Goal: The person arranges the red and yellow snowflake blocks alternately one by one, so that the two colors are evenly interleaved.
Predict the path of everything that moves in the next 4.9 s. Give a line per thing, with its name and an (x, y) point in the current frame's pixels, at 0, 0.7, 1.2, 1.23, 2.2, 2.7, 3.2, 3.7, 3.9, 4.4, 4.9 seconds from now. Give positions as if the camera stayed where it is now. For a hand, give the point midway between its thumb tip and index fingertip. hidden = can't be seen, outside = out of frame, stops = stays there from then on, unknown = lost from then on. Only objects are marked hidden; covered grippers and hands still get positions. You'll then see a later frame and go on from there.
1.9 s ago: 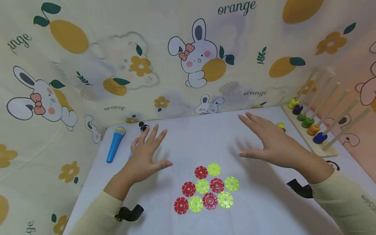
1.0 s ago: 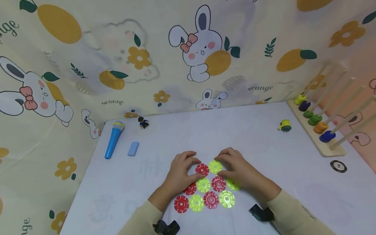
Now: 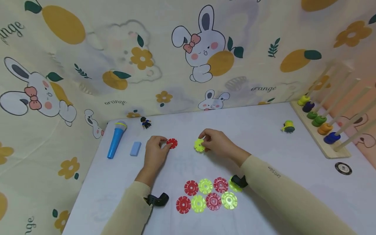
yellow snowflake block: (200, 146) (187, 142) (184, 142) (184, 142) (177, 141) stops
red snowflake block: (220, 185) (220, 185) (220, 185) (220, 185) (220, 185) (220, 185) (221, 185) (209, 156) (204, 150) (198, 147) (187, 140)
left hand: (173, 142) (176, 149) unknown
right hand: (204, 142) (192, 152) unknown

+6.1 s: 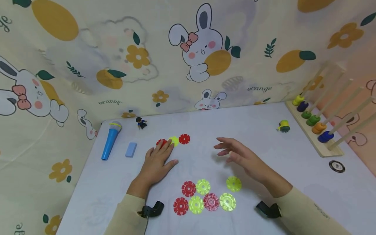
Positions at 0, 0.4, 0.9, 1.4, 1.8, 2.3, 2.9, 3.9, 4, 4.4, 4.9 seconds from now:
yellow snowflake block: (234, 183) (234, 183) (235, 184) (224, 158) (208, 141) (204, 140) (195, 136) stops
right hand: (225, 147) (240, 168) (239, 181) (228, 153) (215, 139) (206, 150) (196, 146) (218, 182) (218, 190) (217, 203) (215, 204)

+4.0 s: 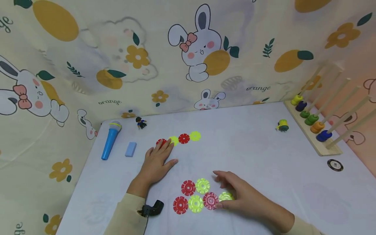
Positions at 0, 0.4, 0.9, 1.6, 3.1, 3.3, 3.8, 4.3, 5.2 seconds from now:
red snowflake block: (210, 200) (210, 201) (211, 202) (218, 153) (206, 134) stops
yellow snowflake block: (226, 199) (226, 199) (226, 199) (226, 199) (226, 199) (226, 199) (226, 199) (226, 199) (226, 157)
right hand: (217, 189) (216, 202) (214, 203) (222, 151) (208, 145) (207, 144) (219, 143) (232, 184) (231, 153)

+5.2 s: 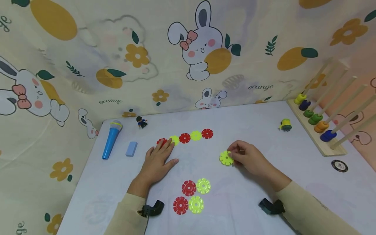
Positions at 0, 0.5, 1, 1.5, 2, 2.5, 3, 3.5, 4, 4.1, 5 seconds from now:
yellow snowflake block: (227, 158) (223, 135) (219, 132) stops
red snowflake block: (189, 188) (189, 188) (189, 188) (189, 188) (189, 188) (189, 187) (208, 162) (234, 133) (230, 129) stops
right hand: (232, 153) (227, 139) (221, 139) (218, 138) (200, 159) (192, 187) (211, 157) (242, 132) (232, 139) (232, 137) (234, 133)

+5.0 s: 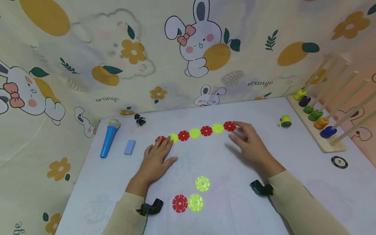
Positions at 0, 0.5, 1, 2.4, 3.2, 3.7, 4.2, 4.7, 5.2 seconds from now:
yellow snowflake block: (202, 183) (202, 183) (205, 181) (243, 123) stops
red snowflake block: (180, 204) (180, 204) (180, 204) (180, 204) (180, 204) (180, 204) (180, 204) (179, 207) (187, 188)
right hand: (234, 130) (210, 167) (212, 177) (244, 133) (244, 129) (209, 156) (185, 201) (183, 204) (192, 181)

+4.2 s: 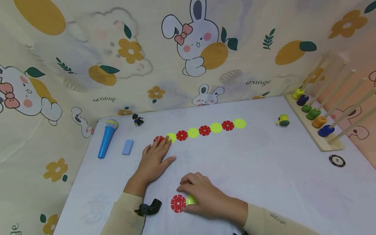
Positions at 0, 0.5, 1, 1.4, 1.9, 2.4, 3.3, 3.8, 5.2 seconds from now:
red snowflake block: (178, 204) (178, 207) (186, 188) (239, 136) (255, 122) (253, 121) stops
yellow snowflake block: (192, 200) (192, 200) (192, 200) (192, 200) (192, 200) (192, 200) (192, 200) (192, 200) (194, 225)
right hand: (183, 201) (181, 204) (190, 181) (245, 131) (258, 126) (250, 129) (250, 124) (214, 149) (198, 221)

